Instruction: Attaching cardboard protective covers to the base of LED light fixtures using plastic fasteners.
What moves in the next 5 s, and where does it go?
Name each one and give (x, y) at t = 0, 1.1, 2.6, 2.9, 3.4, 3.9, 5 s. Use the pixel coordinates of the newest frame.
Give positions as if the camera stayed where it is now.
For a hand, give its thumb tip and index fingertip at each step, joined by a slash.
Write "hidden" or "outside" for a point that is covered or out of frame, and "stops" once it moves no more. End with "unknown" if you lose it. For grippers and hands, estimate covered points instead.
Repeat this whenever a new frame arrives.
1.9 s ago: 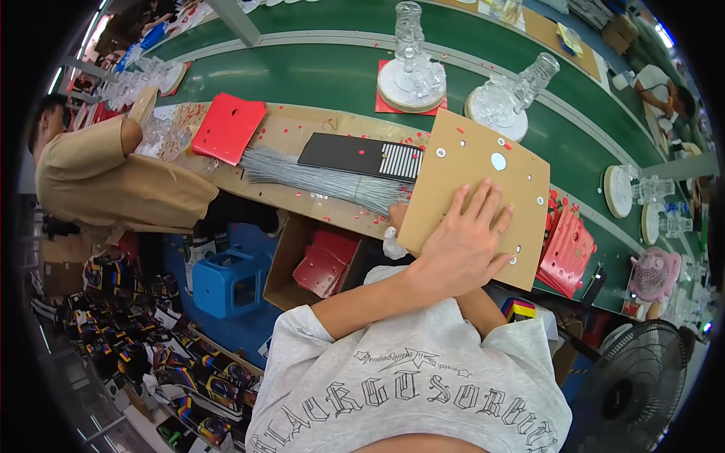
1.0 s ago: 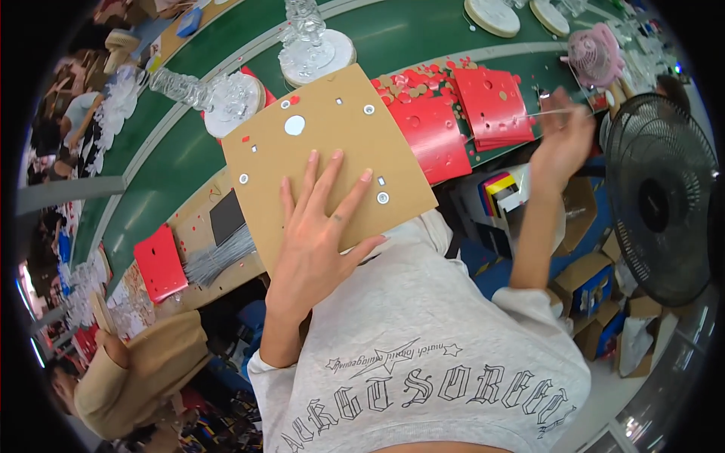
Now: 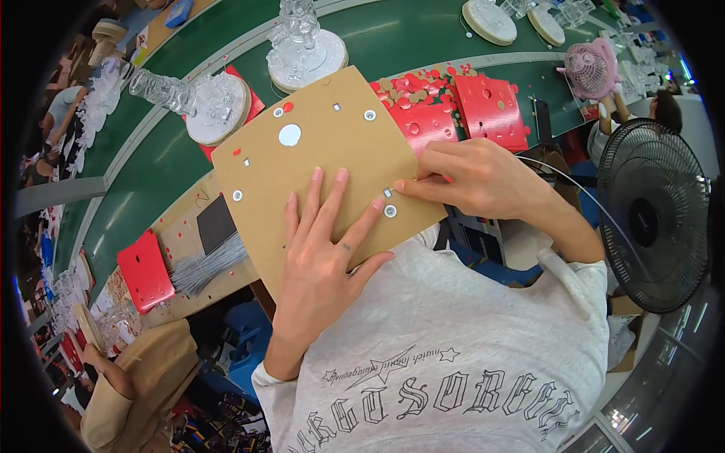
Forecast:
square cardboard cover, brown and red: (328, 181) (329, 176) (327, 175) (332, 175) (337, 175) (340, 178) (338, 155)
thin silver tie wire: (555, 172) (548, 151) (534, 167) (538, 169) (400, 184) (537, 170) (531, 165)
left hand: (383, 259)/(384, 202) (377, 251)/(382, 198) (374, 248)/(378, 199) (376, 249)/(382, 199) (381, 245)/(387, 199) (382, 249)/(389, 206) (387, 189)/(387, 178)
right hand: (436, 193)/(401, 182) (431, 194)/(405, 180) (419, 193)/(410, 177) (418, 194)/(404, 178) (434, 192)/(418, 175) (427, 204)/(414, 187) (415, 202)/(410, 166)

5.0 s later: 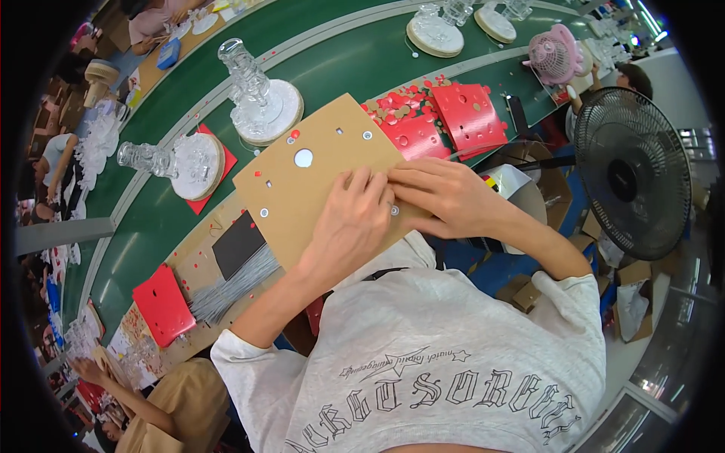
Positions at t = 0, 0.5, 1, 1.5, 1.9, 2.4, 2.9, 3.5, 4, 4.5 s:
square cardboard cover, brown and red: (328, 183) (356, 183) (350, 190) (363, 193) (379, 200) (383, 197) (382, 195) stops
thin silver tie wire: (515, 168) (398, 198) (458, 160) (455, 161) (460, 187) (462, 181) (458, 183) (458, 177) (455, 178) (461, 184)
left hand: (379, 209)/(377, 199) (344, 224)/(333, 224) (319, 224)/(285, 199) (350, 245)/(294, 208) (371, 259)/(307, 214) (376, 257)/(315, 208) (376, 255)/(314, 204) (376, 256)/(307, 205) (375, 254)/(324, 212) (367, 256)/(364, 261)
right hand: (407, 218)/(398, 186) (424, 233)/(406, 176) (383, 214)/(362, 215) (401, 219)/(379, 219) (414, 239)/(385, 240) (431, 236)/(395, 230) (427, 240)/(390, 233) (427, 235)/(395, 229) (413, 237)/(391, 231) (410, 236)/(394, 232)

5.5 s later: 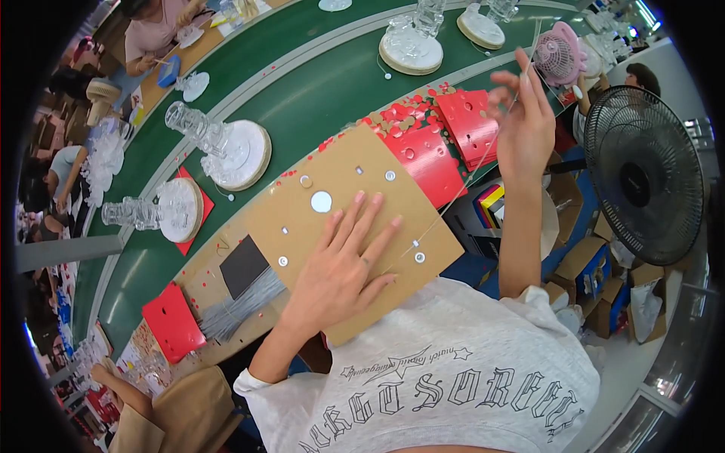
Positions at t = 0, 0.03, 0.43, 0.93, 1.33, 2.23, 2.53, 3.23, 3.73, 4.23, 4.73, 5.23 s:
square cardboard cover, brown and red: (355, 234) (354, 232) (361, 237) (371, 242) (373, 243) (377, 240) (381, 240) (397, 232) (405, 224) (411, 225) (426, 212) (433, 210)
thin silver tie wire: (447, 208) (451, 204) (448, 231) (459, 240) (462, 246) (466, 243) (469, 243) (472, 239) (413, 172) (455, 256) (471, 239) (475, 238)
left hand: (377, 272)/(397, 227) (381, 273)/(397, 223) (373, 239)/(368, 182) (382, 246)/(382, 187) (385, 250)/(386, 193) (391, 248)/(393, 191) (400, 246)/(394, 186) (395, 185)/(393, 168) (345, 212)/(344, 204) (323, 208)/(317, 191) (366, 200)/(315, 157) (379, 193)/(330, 149)
right hand: (525, 87)/(510, 63) (524, 73)/(509, 48) (419, 157)/(394, 158) (428, 178)/(399, 172) (430, 192)/(400, 174) (441, 190)/(412, 172) (449, 184)/(421, 170) (445, 190)/(431, 174) (444, 192)/(437, 182) (395, 201)/(374, 196) (406, 188)/(374, 179) (433, 191)/(398, 178)

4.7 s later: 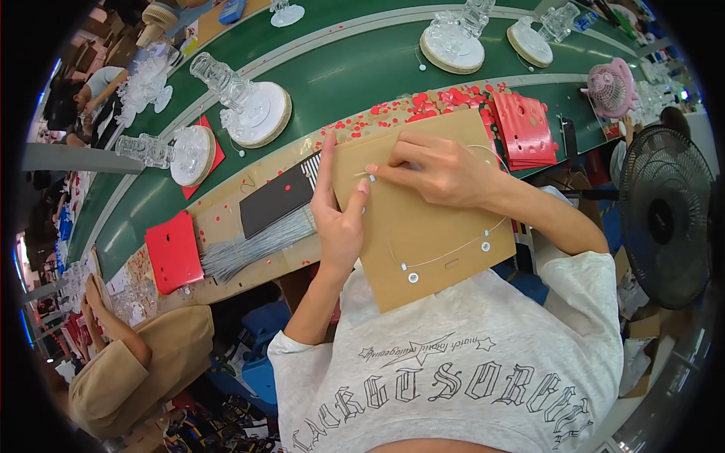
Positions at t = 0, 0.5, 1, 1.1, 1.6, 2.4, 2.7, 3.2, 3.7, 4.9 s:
square cardboard cover, brown and red: (421, 210) (429, 210) (437, 207) (438, 207) (447, 206) (453, 203) (449, 197) (453, 185) (445, 174) (440, 176)
thin silver tie wire: (459, 249) (464, 249) (469, 248) (470, 247) (478, 247) (484, 242) (479, 240) (519, 188) (502, 178) (443, 217)
left hand: (364, 184)/(325, 131) (378, 180)/(340, 127) (384, 179)/(350, 124) (385, 178)/(351, 124) (397, 180)/(362, 122) (403, 180)/(366, 120) (392, 177)/(395, 148) (377, 160)/(382, 162) (366, 148)/(367, 147) (382, 179)/(363, 140)
right hand: (408, 181)/(375, 166) (435, 190)/(402, 169) (439, 188)/(408, 164) (439, 189)/(408, 164) (447, 189)/(419, 165) (450, 184)/(430, 162) (456, 178)/(445, 154) (504, 203)/(517, 186) (487, 203)/(501, 167) (390, 141)/(378, 95)

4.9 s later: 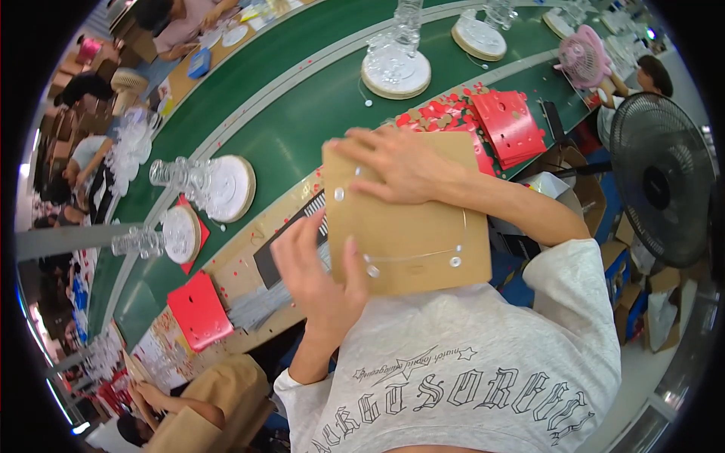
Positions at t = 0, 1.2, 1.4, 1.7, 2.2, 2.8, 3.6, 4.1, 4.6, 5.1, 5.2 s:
square cardboard cover, brown and red: (408, 215) (402, 256) (405, 256) (404, 259) (401, 257) (405, 243) (418, 240) stops
thin silver tie wire: (419, 255) (426, 305) (428, 305) (428, 309) (424, 304) (432, 290) (441, 289) (433, 291) stops
left hand: (346, 241)/(317, 211) (365, 227)/(364, 216) (366, 225)/(366, 217) (368, 225)/(367, 222) (368, 220)/(361, 216) (390, 221)/(380, 214) (398, 225)/(395, 206) (374, 216)/(394, 191) (376, 223)/(392, 198) (377, 229)/(394, 207) (376, 230)/(392, 207)
right hand: (351, 194)/(329, 151) (404, 209)/(385, 206) (404, 211)/(389, 208) (395, 221)/(386, 216) (392, 216)/(395, 211) (399, 199)/(402, 193) (405, 198)/(407, 187) (400, 214)/(399, 196) (403, 209)/(402, 199) (400, 201)/(404, 172) (398, 200)/(406, 166)

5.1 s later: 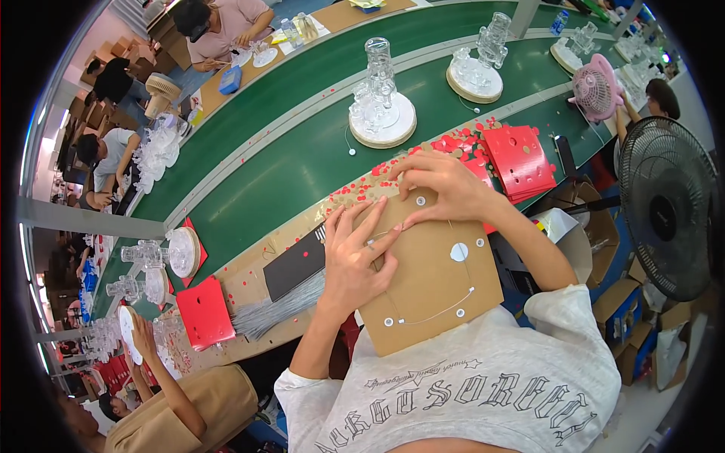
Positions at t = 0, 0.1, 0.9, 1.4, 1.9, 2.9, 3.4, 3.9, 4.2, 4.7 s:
square cardboard cover, brown and red: (419, 266) (417, 266) (414, 245) (250, 175) (286, 194) stops
thin silver tie wire: (437, 314) (435, 313) (432, 289) hidden hidden hidden hidden hidden hidden hidden
clear LED lamp with round white base: hidden hidden hidden (283, 162) (262, 171) stops
clear LED lamp with round white base: (381, 106) (381, 106) (381, 106) (381, 106) (381, 106) (341, 270) (345, 260) (368, 226) (367, 237) (375, 242)
left hand: (382, 248)/(400, 227) (382, 249)/(398, 228) (314, 218)/(326, 211) (267, 355)/(267, 344) (299, 359)/(299, 349) (359, 214)/(352, 199) (299, 279)/(285, 261) (319, 286)/(338, 276) (401, 325)/(405, 334) (370, 274)/(358, 284)
right hand: (406, 223)/(411, 195) (405, 223)/(414, 191) (412, 251)/(404, 228) (297, 170)/(299, 150) (256, 201)/(254, 195) (453, 212)/(431, 192) (435, 216)/(424, 198) (410, 303)/(380, 286) (428, 296)/(400, 284) (439, 288)/(420, 263)

